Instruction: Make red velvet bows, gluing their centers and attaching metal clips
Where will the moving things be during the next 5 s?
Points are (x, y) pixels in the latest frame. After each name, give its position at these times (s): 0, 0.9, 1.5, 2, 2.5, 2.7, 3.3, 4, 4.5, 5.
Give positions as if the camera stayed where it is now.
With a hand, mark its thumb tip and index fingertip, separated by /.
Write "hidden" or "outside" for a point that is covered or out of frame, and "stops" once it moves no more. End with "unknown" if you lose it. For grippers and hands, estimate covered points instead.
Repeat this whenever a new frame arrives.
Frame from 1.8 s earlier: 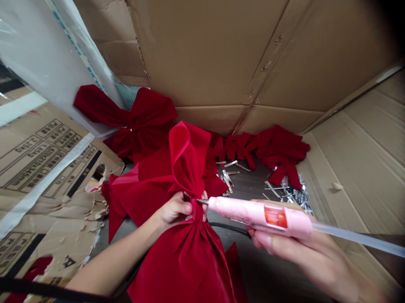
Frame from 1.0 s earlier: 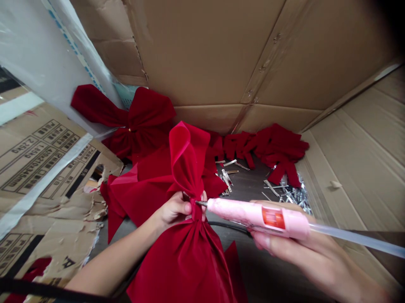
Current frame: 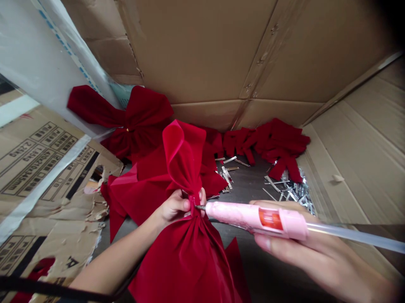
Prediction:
large red velvet bow: (195, 209) (194, 209) (196, 207) (195, 207) (196, 197) (196, 192) (199, 183) (206, 195) (209, 199) (208, 198)
pink hot glue gun: (258, 218) (258, 220) (259, 222) (260, 224) (389, 154) (350, 167) (289, 227) stops
left hand: (187, 205)/(192, 200) (188, 203)/(194, 201) (188, 203)/(192, 199) (189, 204)/(191, 198) (189, 194)/(187, 191) (192, 190)/(192, 186) (195, 183)/(192, 176) (205, 197)/(203, 189) (209, 202)/(204, 193) (210, 200)/(202, 193)
right hand: (257, 234)/(257, 250) (258, 234)/(258, 246) (267, 234)/(273, 254) (265, 232)/(290, 259) (332, 174)/(371, 151) (334, 186)/(361, 164) (309, 234)/(295, 227) (215, 210)/(210, 193) (214, 204)/(217, 200) (212, 202)/(214, 199)

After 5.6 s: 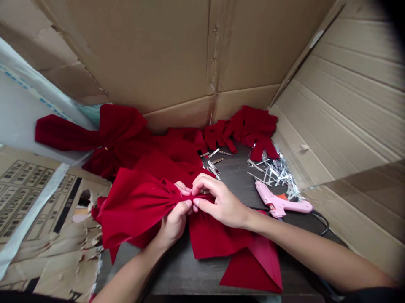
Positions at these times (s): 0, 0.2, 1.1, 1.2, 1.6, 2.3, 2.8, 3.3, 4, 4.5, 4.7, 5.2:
large red velvet bow: (191, 199) (191, 200) (190, 201) (190, 200) (191, 198) (189, 197) (191, 195) (191, 198) (192, 199) (198, 204) (199, 204) (203, 205)
left hand: (190, 200)/(188, 195) (190, 200)/(188, 196) (189, 202)/(195, 209) (190, 202)/(194, 215) (194, 199)/(193, 210) (191, 197)/(191, 208) (190, 191)/(190, 195) (191, 192)/(186, 207) (194, 194)/(190, 208) (199, 192)/(197, 203) (201, 190)/(197, 203) (196, 203)/(194, 219)
right hand: (197, 200)/(197, 198) (198, 200)/(196, 199) (199, 203)/(198, 195) (199, 203)/(198, 194) (196, 202)/(198, 195) (194, 199)/(199, 194) (195, 197)/(199, 192) (195, 200)/(202, 196) (194, 202)/(195, 202) (194, 205)/(195, 207) (199, 203)/(196, 207) (209, 204)/(207, 201)

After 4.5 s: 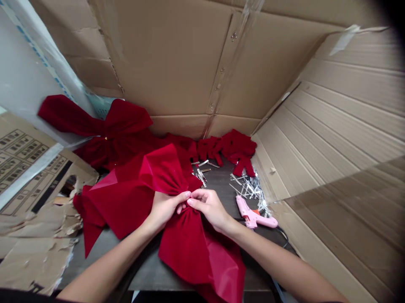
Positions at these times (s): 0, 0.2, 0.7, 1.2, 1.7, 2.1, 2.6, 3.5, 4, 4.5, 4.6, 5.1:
large red velvet bow: (190, 199) (190, 200) (192, 203) (192, 205) (193, 208) (192, 208) (189, 209) (195, 206) (198, 211) stops
pink hot glue gun: (251, 215) (251, 215) (251, 215) (251, 215) (251, 215) (251, 215) (251, 215) (251, 215) (248, 210) (283, 180) (279, 171) (232, 185)
metal hair clip: hidden hidden hidden hidden hidden hidden hidden hidden hidden (202, 180) (202, 180) (207, 192)
left hand: (191, 190)/(187, 200) (192, 190)/(186, 202) (186, 200)/(181, 216) (173, 212)/(189, 209) (180, 215)/(192, 209) (180, 217)/(192, 208) (181, 211)/(184, 205) (189, 205)/(196, 199) (195, 191)/(196, 193) (206, 182)/(202, 181) (202, 181)/(198, 178) (205, 202)/(203, 200)
right hand: (186, 200)/(185, 203) (188, 201)/(185, 205) (195, 205)/(193, 202) (193, 210)/(191, 211) (194, 209)/(194, 215) (194, 209)/(194, 212) (200, 217)/(188, 210) (237, 208)/(228, 203) (263, 219)/(250, 208) (265, 188)/(266, 179) (257, 177)/(254, 170) (212, 190)/(212, 190)

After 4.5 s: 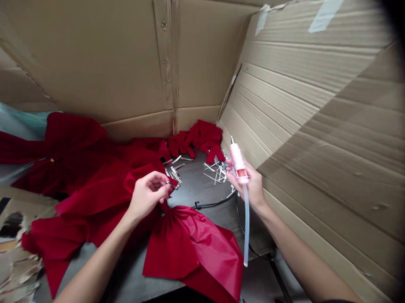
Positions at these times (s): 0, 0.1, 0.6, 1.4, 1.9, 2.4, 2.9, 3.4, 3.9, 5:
pink hot glue gun: (239, 164) (233, 157) (198, 181) (196, 184) (196, 185) (197, 189) (191, 201) (192, 205) stops
metal hair clip: (167, 183) (166, 184) (175, 194) (179, 198) (179, 200) (169, 194) (165, 193) stops
left hand: (171, 184)/(168, 183) (166, 185)/(162, 183) (173, 204)/(170, 203) (182, 211)/(176, 206) (184, 212)/(181, 187) (179, 204)/(171, 182) (173, 200)/(164, 180) stops
right hand: (227, 175)/(226, 166) (217, 167)/(215, 161) (179, 191)/(181, 190) (180, 195)/(184, 194) (180, 196)/(185, 197) (182, 198)/(181, 191) (183, 207)/(176, 205) (181, 209)/(180, 213) (182, 209)/(184, 216) (181, 210)/(185, 220)

